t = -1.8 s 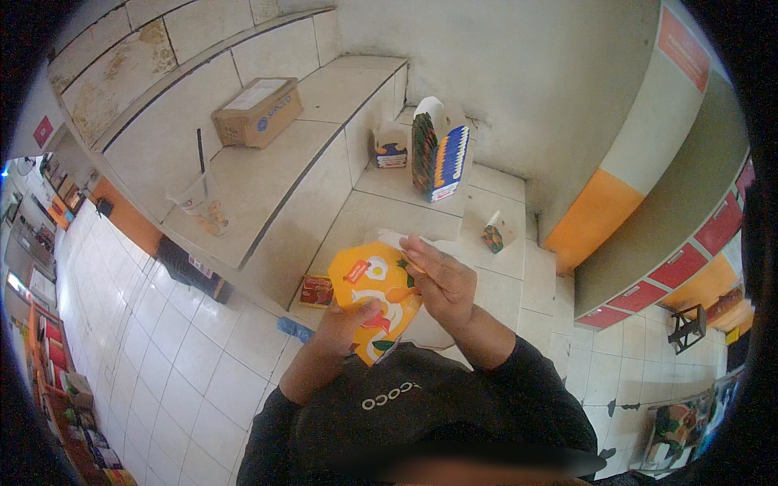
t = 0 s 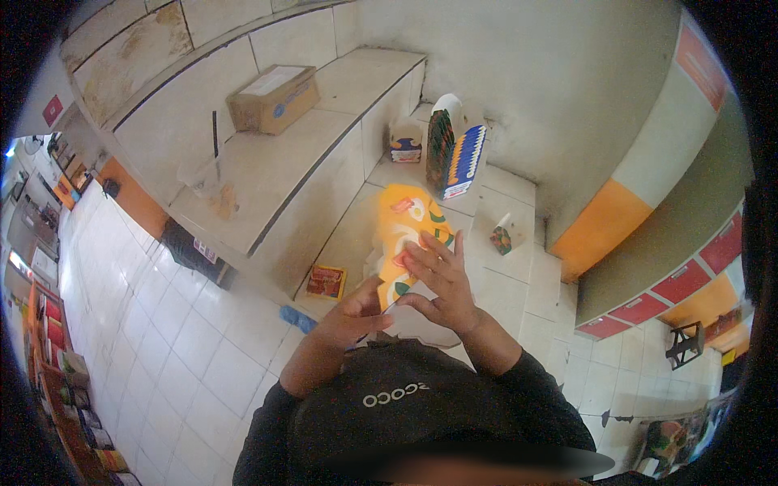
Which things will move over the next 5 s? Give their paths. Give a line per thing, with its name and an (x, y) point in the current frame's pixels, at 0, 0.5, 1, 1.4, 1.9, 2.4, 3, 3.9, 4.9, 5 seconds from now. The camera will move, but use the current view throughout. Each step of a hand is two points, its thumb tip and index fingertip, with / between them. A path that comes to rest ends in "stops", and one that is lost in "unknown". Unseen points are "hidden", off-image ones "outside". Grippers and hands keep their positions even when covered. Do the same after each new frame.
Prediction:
colorful printed paper food box: (410, 249) (395, 264) (393, 293) (386, 276) (382, 272) (373, 278) (398, 306) (375, 299) (385, 318) (386, 320)
left hand: (385, 301)/(398, 279) (352, 293)/(348, 277) (385, 315)/(380, 281) (383, 305)/(382, 286) (385, 300)/(385, 290) (366, 294)/(380, 267) (379, 338)/(400, 312) (291, 287)/(319, 277) (377, 321)/(385, 307) (377, 324)/(384, 310)
right hand: (399, 302)/(400, 260) (416, 278)/(405, 274) (418, 303)/(424, 302) (416, 291)/(426, 297) (416, 291)/(428, 296) (401, 293)/(398, 256) (423, 309)/(402, 240) (416, 312)/(403, 304) (410, 338)/(407, 313) (408, 335)/(404, 283)

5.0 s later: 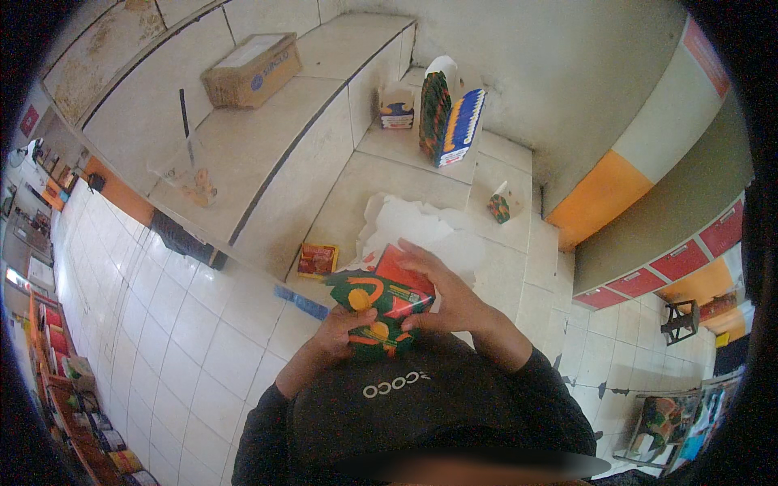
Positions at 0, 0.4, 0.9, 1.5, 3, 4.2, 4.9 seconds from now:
colorful printed paper food box: (382, 306) (386, 307) (390, 327) (404, 333) (405, 330) (417, 243) (393, 118)
left hand: (372, 311)/(379, 294) (372, 334)/(386, 309) (387, 343)/(393, 328) (395, 338)/(397, 330) (399, 338)/(404, 325) (320, 281)/(319, 261) (400, 308)/(394, 298)
right hand: (406, 323)/(400, 267) (384, 318)/(377, 253) (410, 320)/(389, 310) (443, 344)/(429, 335) (425, 319)/(411, 289) (438, 301)/(429, 204) (488, 273)/(505, 238)

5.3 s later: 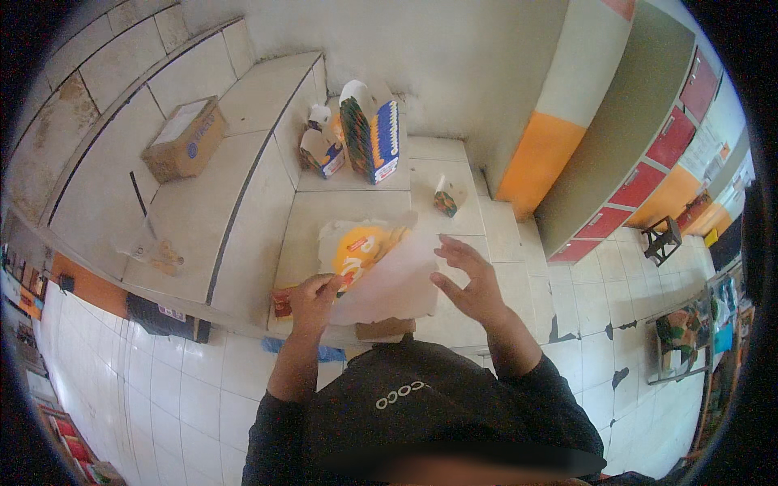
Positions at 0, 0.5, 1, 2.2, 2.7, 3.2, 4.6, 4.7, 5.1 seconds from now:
colorful printed paper food box: (379, 267) (349, 289) (336, 303) (352, 290) (359, 290) (365, 302) (361, 297) (362, 297) (366, 303)
left hand: (339, 279)/(337, 282) (346, 307)/(357, 278) (313, 318)/(342, 287) (338, 284)/(350, 266) (351, 296)/(353, 275) (351, 290)/(358, 274) (354, 304)/(362, 279) (361, 308)/(367, 280) (353, 305)/(365, 284)
right hand: (435, 280)/(439, 248) (359, 287)/(390, 225) (358, 283)/(354, 217) (391, 270)/(378, 265) (391, 259)/(377, 249) (405, 279)/(384, 270) (396, 273)/(387, 260) (391, 274)/(384, 258) (373, 264)/(375, 255)

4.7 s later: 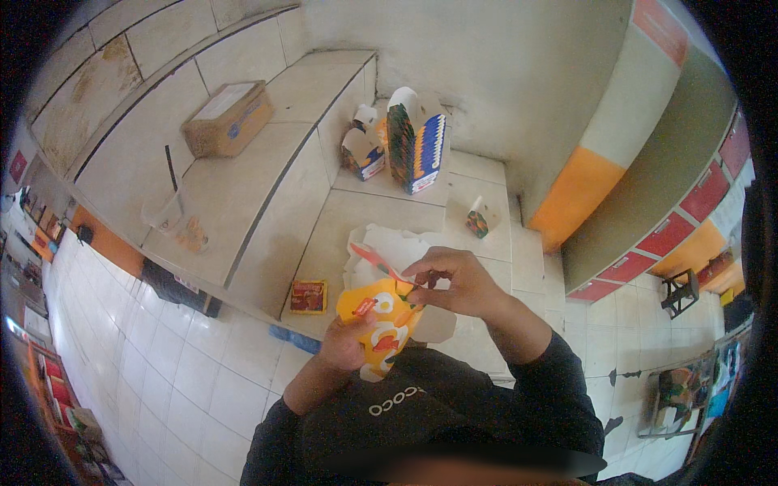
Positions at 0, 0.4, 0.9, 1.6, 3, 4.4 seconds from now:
colorful printed paper food box: (382, 313) (384, 320) (397, 260) (392, 284) (375, 305) (378, 315)
left hand: (378, 323)/(389, 296) (371, 318)/(386, 299) (371, 309)/(382, 287) (314, 326)/(306, 296) (375, 315)/(386, 294) (304, 309)/(338, 297)
right hand: (415, 295)/(410, 278) (398, 282)/(401, 272) (390, 329)/(385, 281) (418, 299)/(409, 298) (404, 319)/(393, 271) (405, 315)/(392, 305)

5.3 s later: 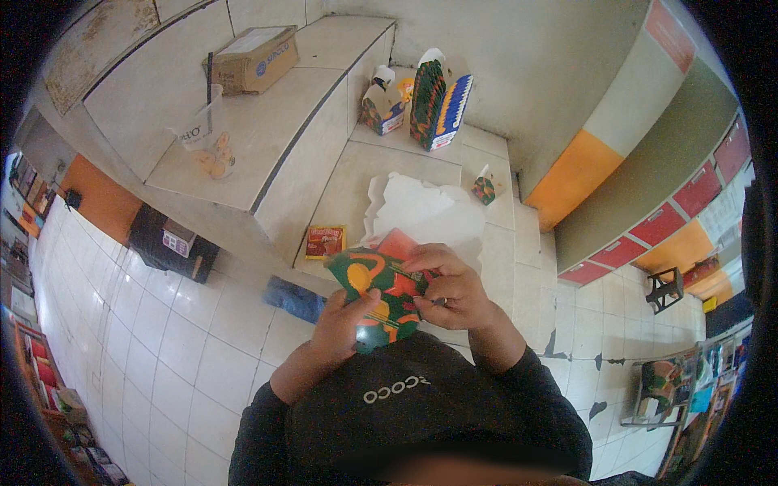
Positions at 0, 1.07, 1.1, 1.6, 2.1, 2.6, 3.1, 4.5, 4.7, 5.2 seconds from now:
colorful printed paper food box: (379, 292) (450, 309) (455, 307) (501, 298) (499, 292) (491, 275) (487, 272) (416, 127) (389, 104) (401, 115)
left hand: (373, 294)/(380, 288) (434, 318)/(437, 296) (436, 315)/(441, 293) (475, 306)/(464, 298) (467, 303)/(460, 301) (470, 292)/(463, 288) (464, 286)/(466, 280) (408, 173)/(410, 165) (406, 149)/(409, 123) (443, 279)/(434, 258)
right hand: (416, 306)/(427, 306) (442, 297)/(428, 278) (446, 292)/(432, 275) (509, 301)/(488, 297) (498, 299)/(481, 279) (500, 289)/(479, 273) (500, 283)/(476, 270) (512, 251)/(521, 224) (509, 256)/(516, 232) (512, 250)/(514, 235)

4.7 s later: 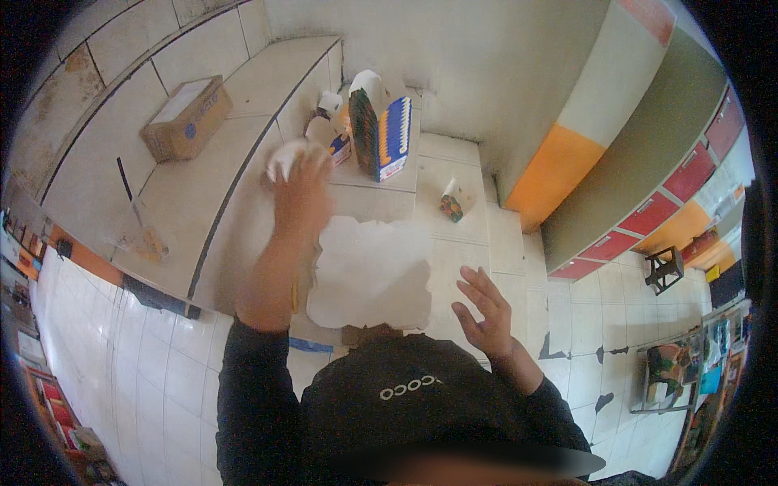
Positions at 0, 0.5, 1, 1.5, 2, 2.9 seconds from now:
colorful printed paper food box: (299, 164) (314, 173) stops
colorful printed paper food box: (370, 272) (370, 270) (366, 266) (360, 279) (360, 298) (383, 240)
left hand: (337, 200)/(335, 172) (395, 326)/(384, 304) (330, 271)/(330, 269) (354, 322)/(365, 278) (350, 325)/(365, 279) (350, 251)/(364, 221)
right hand: (456, 306)/(460, 283) (458, 299)/(459, 285) (443, 299)/(442, 281) (372, 277)/(403, 219) (383, 292)/(375, 249) (409, 257)/(399, 224)

